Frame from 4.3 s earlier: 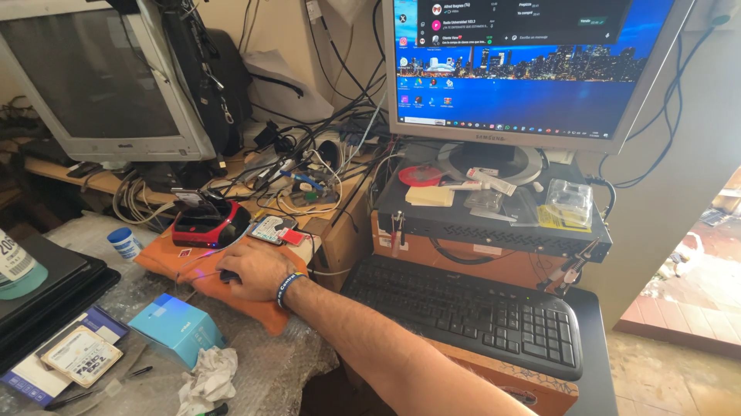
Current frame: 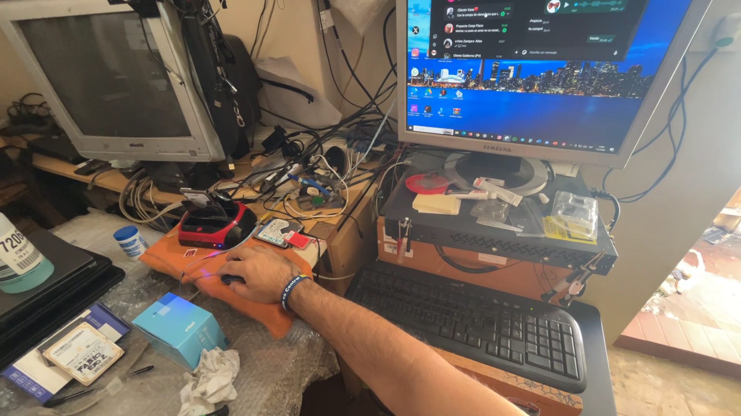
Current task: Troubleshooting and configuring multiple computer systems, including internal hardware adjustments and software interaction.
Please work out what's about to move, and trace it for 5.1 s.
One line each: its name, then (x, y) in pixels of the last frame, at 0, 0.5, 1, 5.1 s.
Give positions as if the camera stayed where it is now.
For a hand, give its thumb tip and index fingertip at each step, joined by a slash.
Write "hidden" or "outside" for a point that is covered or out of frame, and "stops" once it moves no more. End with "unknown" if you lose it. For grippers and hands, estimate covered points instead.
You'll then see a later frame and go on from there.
right hand: (229, 286)/(216, 273) (230, 284)/(216, 271) (213, 285)/(204, 276) unknown

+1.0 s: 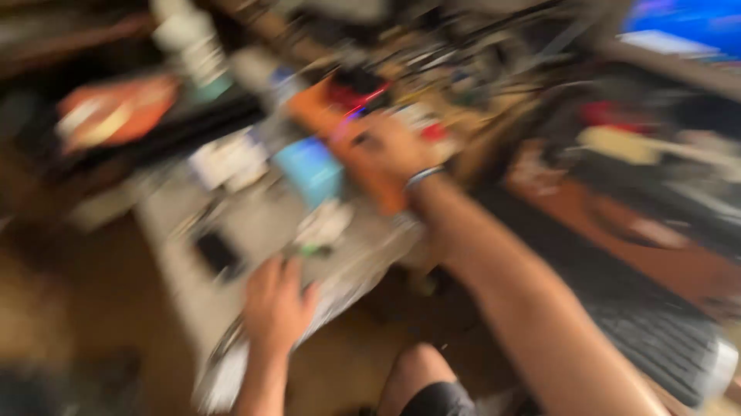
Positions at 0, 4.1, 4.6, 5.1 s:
black and silver computer mouse: (369, 139) (384, 147) stops

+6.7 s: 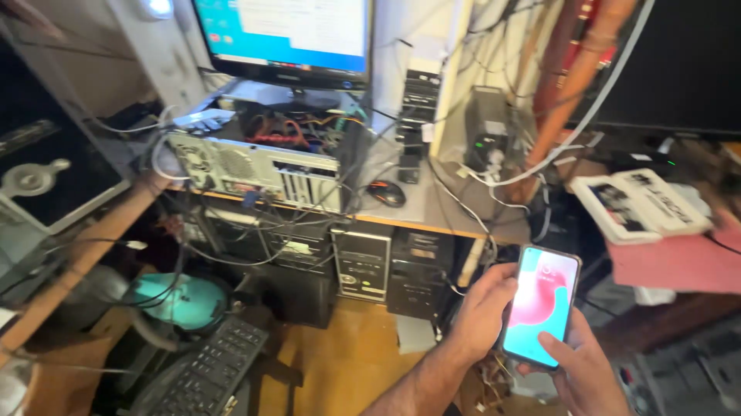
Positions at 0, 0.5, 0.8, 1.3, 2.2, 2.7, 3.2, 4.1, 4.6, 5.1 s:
smartphone in clear case: (541, 306) (479, 282) (453, 270) (349, 253) (298, 251) stops
left hand: (513, 284)/(525, 273) (449, 269)/(463, 255) (424, 262)/(438, 246) (340, 255)/(341, 241) (261, 256)/(277, 234) (260, 255)/(274, 236) (261, 255)/(278, 235) (253, 252)/(272, 239) stops
right hand: (542, 335)/(542, 303) (480, 318)/(482, 279) (457, 308)/(457, 267) (400, 270)/(382, 269) (386, 198)/(377, 180) (378, 196)/(372, 181) (376, 196)/(371, 183) (385, 196)/(378, 182) stops

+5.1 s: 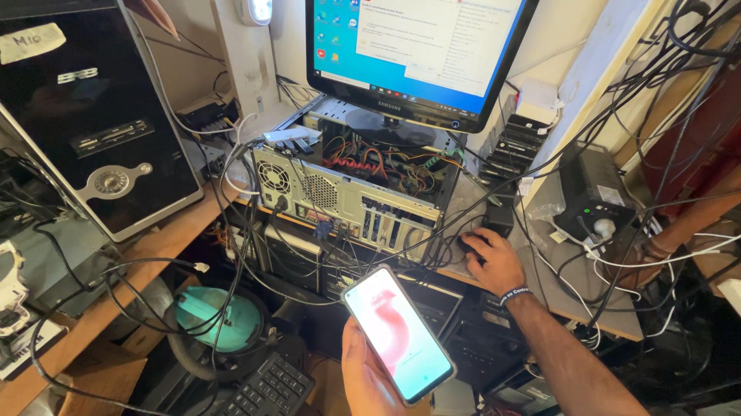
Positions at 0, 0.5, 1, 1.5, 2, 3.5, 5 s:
smartphone in clear case: (398, 334) (405, 334) (435, 349) (479, 377) (462, 365) (455, 358) (454, 356)
black and red computer mouse: (471, 248) (473, 249) (487, 264) stops
left hand: (353, 335)/(365, 308) (364, 330)/(379, 304) (400, 343)/(412, 315) (445, 365)/(466, 344) (431, 349)/(446, 326) (426, 344)/(435, 314) (431, 348)/(442, 318)
right hand: (471, 253)/(463, 236) (470, 254)/(471, 231) (495, 398)/(479, 355) (481, 378)/(489, 325) (497, 404)/(499, 348) (471, 403)/(468, 332) (465, 379)/(458, 331)

